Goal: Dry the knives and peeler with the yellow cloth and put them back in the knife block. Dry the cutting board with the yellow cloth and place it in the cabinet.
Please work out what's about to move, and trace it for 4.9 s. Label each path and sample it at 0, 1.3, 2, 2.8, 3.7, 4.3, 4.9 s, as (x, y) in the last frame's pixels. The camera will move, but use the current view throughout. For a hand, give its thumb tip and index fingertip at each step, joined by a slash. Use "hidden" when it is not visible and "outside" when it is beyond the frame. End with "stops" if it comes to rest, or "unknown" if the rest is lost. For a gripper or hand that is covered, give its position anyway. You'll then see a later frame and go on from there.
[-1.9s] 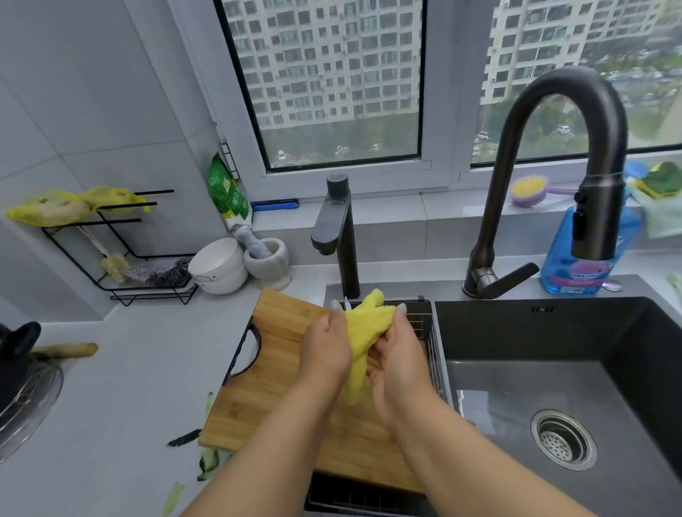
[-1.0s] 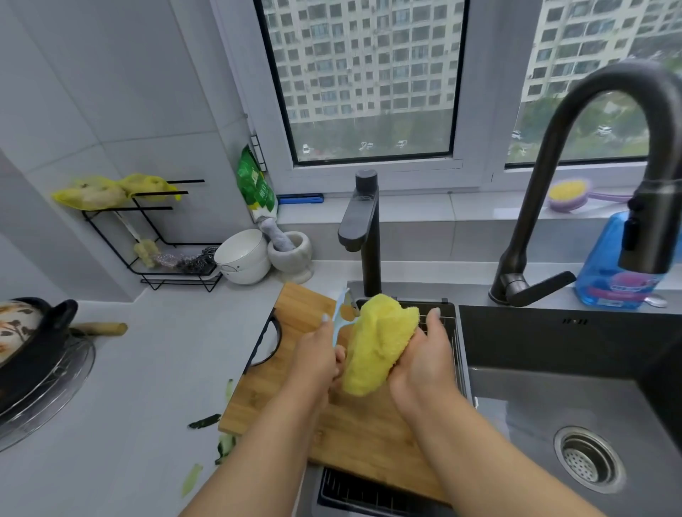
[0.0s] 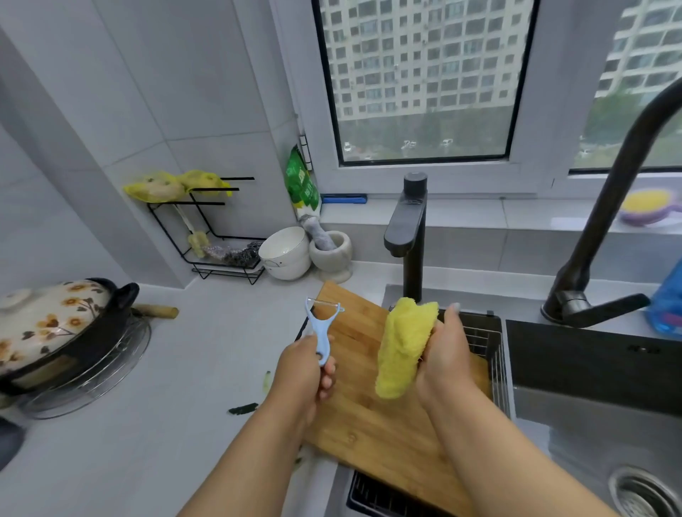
yellow cloth: (405, 343) (364, 396) stops
light blue peeler: (322, 330) (246, 321) (212, 268) (222, 212) (195, 218) stops
left hand: (314, 339)/(335, 343) (258, 325)/(263, 328) (224, 282)/(226, 273) (221, 222)/(212, 242) (193, 225)/(196, 238) (217, 244)/(222, 251) (307, 297)/(300, 319)
right hand: (450, 302)/(402, 310) (249, 353)/(253, 311) (208, 250)/(216, 254) (212, 211)/(222, 216) (205, 217)/(208, 226) (230, 220)/(228, 233) (368, 284)/(361, 291)

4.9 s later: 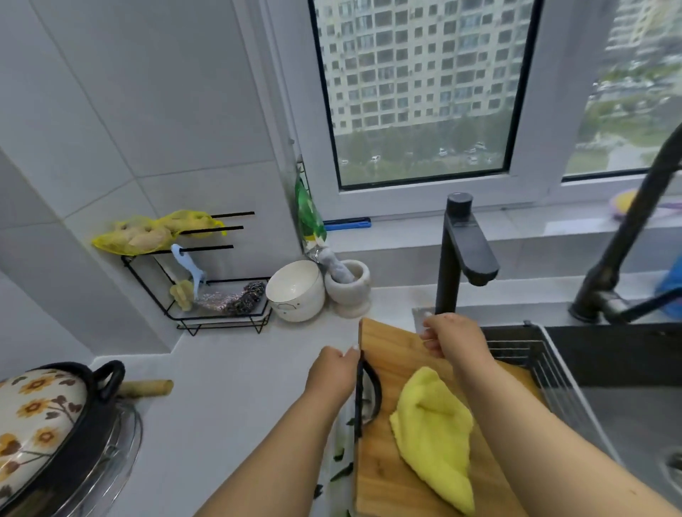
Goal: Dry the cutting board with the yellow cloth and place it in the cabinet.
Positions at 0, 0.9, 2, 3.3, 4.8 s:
yellow cloth: (434, 435) (434, 435) (434, 435) (436, 412) (439, 357)
wooden cutting board: (453, 426) (433, 421) (508, 432) (534, 434) (519, 428)
left hand: (356, 342)/(352, 369) (307, 333)/(315, 372) (379, 365)/(369, 393) (384, 381)/(404, 396) (422, 406)/(411, 389)
right hand: (427, 317)/(420, 325) (526, 344)/(529, 358) (612, 350)/(624, 384) (425, 460)/(450, 442) (447, 376)/(432, 346)

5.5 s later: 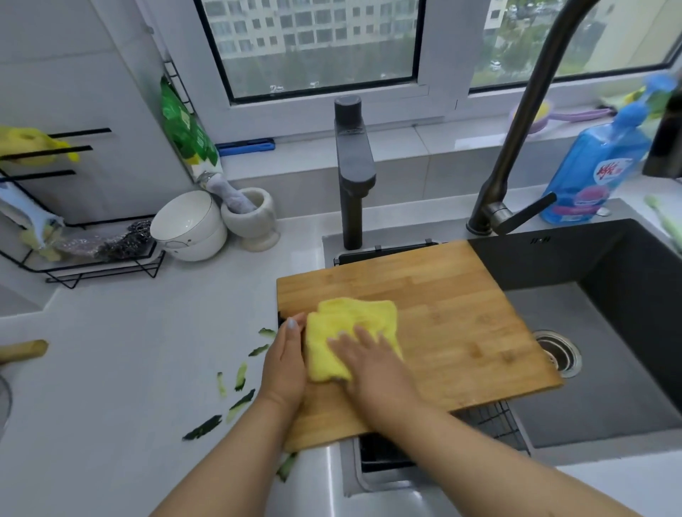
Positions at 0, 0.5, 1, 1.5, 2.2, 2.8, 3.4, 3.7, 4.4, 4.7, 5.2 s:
yellow cloth: (350, 333) (460, 329) (476, 279) (481, 281) (504, 274) (533, 257) (550, 237) (519, 279) (500, 304) (500, 304) (501, 277)
wooden cutting board: (410, 339) (398, 341) (396, 341) (400, 338) (387, 331) (376, 285) (422, 297) (420, 327) (410, 339) (415, 340) (406, 340)
left hand: (288, 316)/(312, 313) (300, 324)/(317, 319) (311, 323)/(318, 319) (259, 313)/(278, 334) (234, 284)/(268, 309) (151, 275)/(193, 294) (255, 303)/(279, 303) (280, 335)/(294, 332) (284, 350)/(287, 354) (280, 347)/(283, 350) (317, 302)/(309, 287)
right hand: (334, 392)/(328, 347) (468, 375)/(452, 329) (469, 288)/(489, 269) (459, 295)/(499, 271) (516, 245)/(511, 263) (568, 210)/(528, 214) (576, 250)/(537, 240) (522, 297)/(525, 275) (494, 317)/(506, 296) (491, 315)/(507, 297) (487, 272)/(502, 266)

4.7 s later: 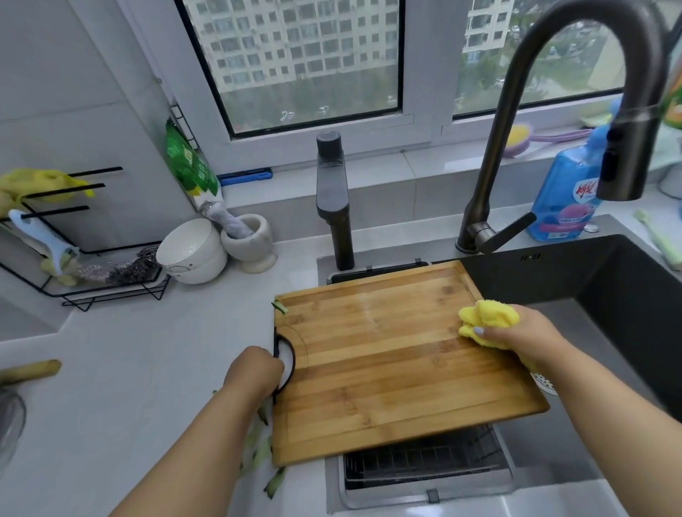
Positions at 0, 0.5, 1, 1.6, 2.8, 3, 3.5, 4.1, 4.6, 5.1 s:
yellow cloth: (489, 321) (481, 292) (434, 289) (442, 263) (393, 278) (312, 302) (438, 277) (421, 319) (342, 368) (458, 364)
small cucumber peel scrap: (280, 307) (285, 311) (282, 311) (277, 311) (259, 315) stops
left hand: (272, 365)/(274, 368) (306, 322)/(301, 307) (296, 316)/(289, 305) (300, 331)/(287, 310) (297, 332)/(278, 318) (299, 332)/(279, 320) (294, 331)/(278, 321) (297, 332)/(290, 320) stops
right hand: (472, 332)/(489, 314) (463, 290)/(478, 284) (418, 281)/(432, 283) (427, 242)/(446, 248) (372, 290)/(381, 270) (303, 322)/(296, 300) (433, 294)/(433, 276) (436, 332)/(414, 305) (343, 406)/(330, 385) (469, 428)/(449, 385)

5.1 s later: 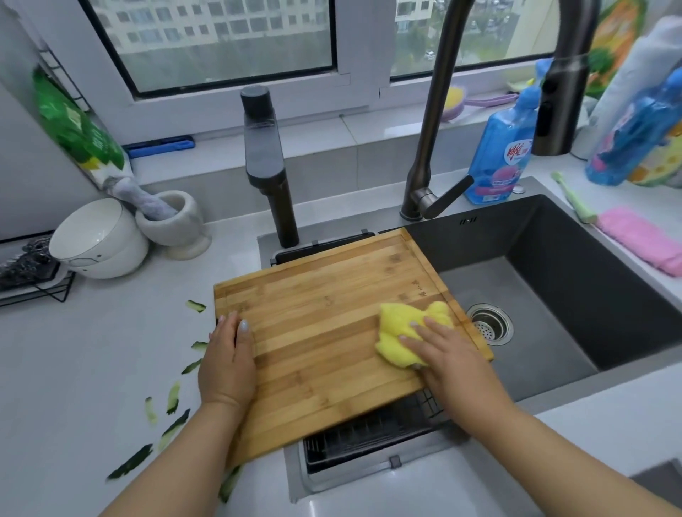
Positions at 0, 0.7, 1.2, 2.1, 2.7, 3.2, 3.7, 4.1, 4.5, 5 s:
yellow cloth: (410, 330) (377, 237) (315, 293) (317, 312) (319, 314) (282, 183) (273, 155) stops
left hand: (241, 322)/(234, 309) (248, 321)/(236, 310) (237, 314)/(234, 309) (309, 292)/(301, 278) (294, 277)/(285, 279) (210, 168)/(163, 123) (230, 159)/(227, 159) (214, 213)/(220, 215) (199, 280)/(205, 284) (125, 439)/(141, 440)
right hand: (424, 389)/(403, 352) (369, 246)/(369, 248) (348, 241)/(314, 259) (335, 274)/(334, 275) (342, 274)/(328, 269) (326, 158)/(312, 150) (300, 144)/(304, 147) (331, 196)/(314, 215) (263, 249)/(257, 262) (185, 356)/(187, 378)

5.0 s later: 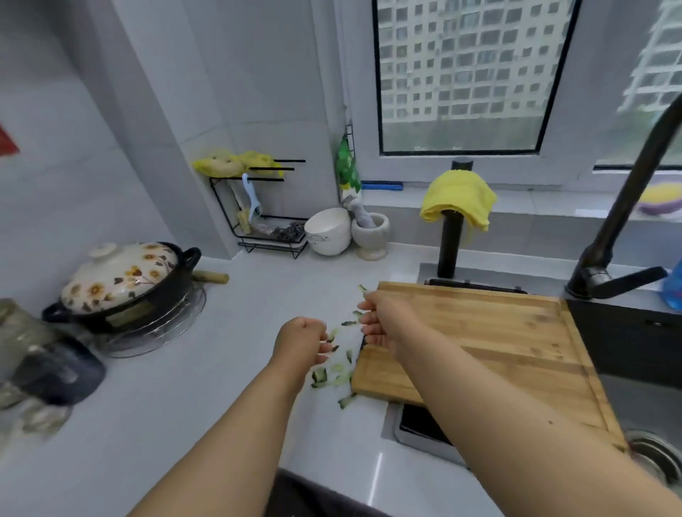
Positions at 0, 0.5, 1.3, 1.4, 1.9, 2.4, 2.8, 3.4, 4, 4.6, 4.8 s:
wooden cutting board: (485, 352) (485, 352) (485, 352) (485, 352) (485, 352) (485, 352) (485, 352) (483, 346) (500, 344) (408, 425) (391, 508)
grey cabinet door: (320, 499) (320, 499) outside outside outside outside outside stops
left hand: (321, 324)/(326, 329) (180, 469)/(202, 480) outside outside outside outside outside (326, 429)/(346, 447) (328, 394)/(350, 402) (205, 489)/(247, 478) outside
right hand: (364, 296)/(360, 309) (275, 413)/(271, 435) outside outside outside outside (451, 470)/(435, 480) (459, 369)/(461, 373) (482, 387)/(492, 380) (459, 461)/(469, 457) outside

